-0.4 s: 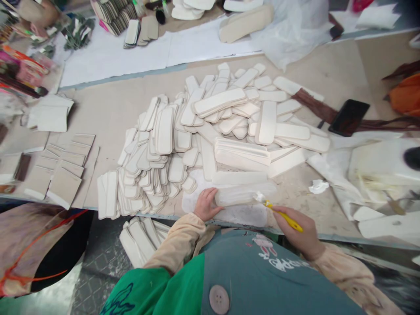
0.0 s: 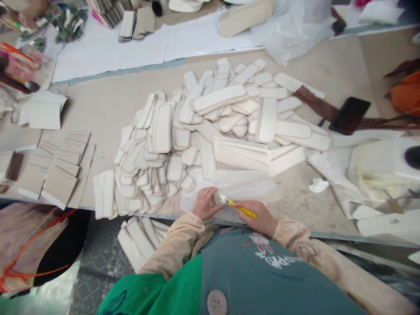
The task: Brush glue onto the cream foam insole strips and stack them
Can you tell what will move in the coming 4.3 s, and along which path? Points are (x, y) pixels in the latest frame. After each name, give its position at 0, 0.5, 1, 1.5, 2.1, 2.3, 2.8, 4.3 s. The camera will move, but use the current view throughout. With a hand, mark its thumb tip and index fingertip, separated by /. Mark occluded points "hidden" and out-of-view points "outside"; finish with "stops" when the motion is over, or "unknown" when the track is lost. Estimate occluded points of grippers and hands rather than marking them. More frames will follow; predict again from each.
yellow-handled glue brush: (239, 207) (238, 203) (288, 210) (314, 213) (324, 184) (308, 193) (291, 192) (263, 196)
cream foam insole strip: (240, 177) (240, 177) (240, 177) (244, 175) (270, 195) (262, 204) (249, 196) (243, 194)
left hand: (223, 208)/(219, 189) (223, 208)/(218, 189) (220, 205)/(217, 187) (222, 178)/(222, 174) (241, 195)/(235, 194) (233, 209)/(228, 205) (218, 199)/(212, 194) (218, 196)/(214, 193)
right hand: (241, 211)/(234, 207) (239, 206)/(233, 202) (284, 214)/(281, 207) (308, 221)/(309, 211) (303, 196)/(316, 192) (295, 202)/(307, 200) (277, 198)/(285, 197) (264, 207)/(260, 205)

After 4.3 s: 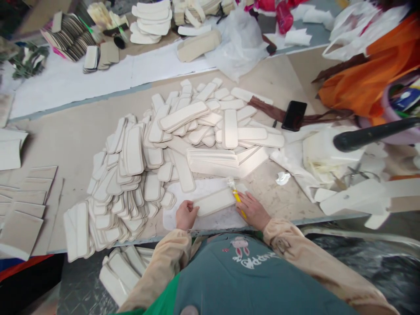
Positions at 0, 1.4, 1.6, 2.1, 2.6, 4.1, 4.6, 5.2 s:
yellow-handled glue brush: (237, 199) (240, 194) (240, 195) (238, 198) (243, 204) (237, 195) (223, 175) (299, 203)
cream foam insole strip: (218, 200) (226, 209) (225, 209) (216, 203) (203, 197) (202, 191) (174, 160) (135, 142)
left hand: (196, 207)/(193, 205) (208, 194)/(209, 184) (208, 194)/(210, 187) (195, 189)/(196, 183) (168, 182)/(165, 177) (158, 167)/(164, 167) (164, 162)/(163, 153) (136, 143)/(127, 137)
right hand: (239, 209)/(236, 207) (226, 203)/(238, 196) (226, 205)/(238, 198) (228, 209)/(237, 201) (232, 216)/(242, 207) (227, 204)/(237, 198) (216, 186)/(223, 183) (296, 205)/(297, 201)

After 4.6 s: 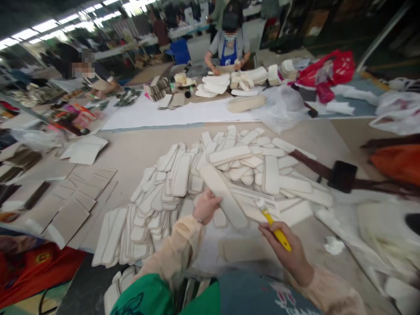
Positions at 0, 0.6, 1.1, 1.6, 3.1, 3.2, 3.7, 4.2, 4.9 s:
yellow-handled glue brush: (275, 227) (378, 296) outside outside hidden (376, 309) (253, 264) (262, 260) (302, 270)
cream foam insole strip: (224, 196) (187, 169) stops
left hand: (223, 199)/(219, 189) (191, 171)/(185, 164) (238, 261)/(234, 238) (234, 261)/(232, 239) (233, 268)/(229, 241) (232, 268)/(228, 241) stops
right hand: (266, 236)/(273, 235) (376, 298)/(373, 291) outside outside unknown

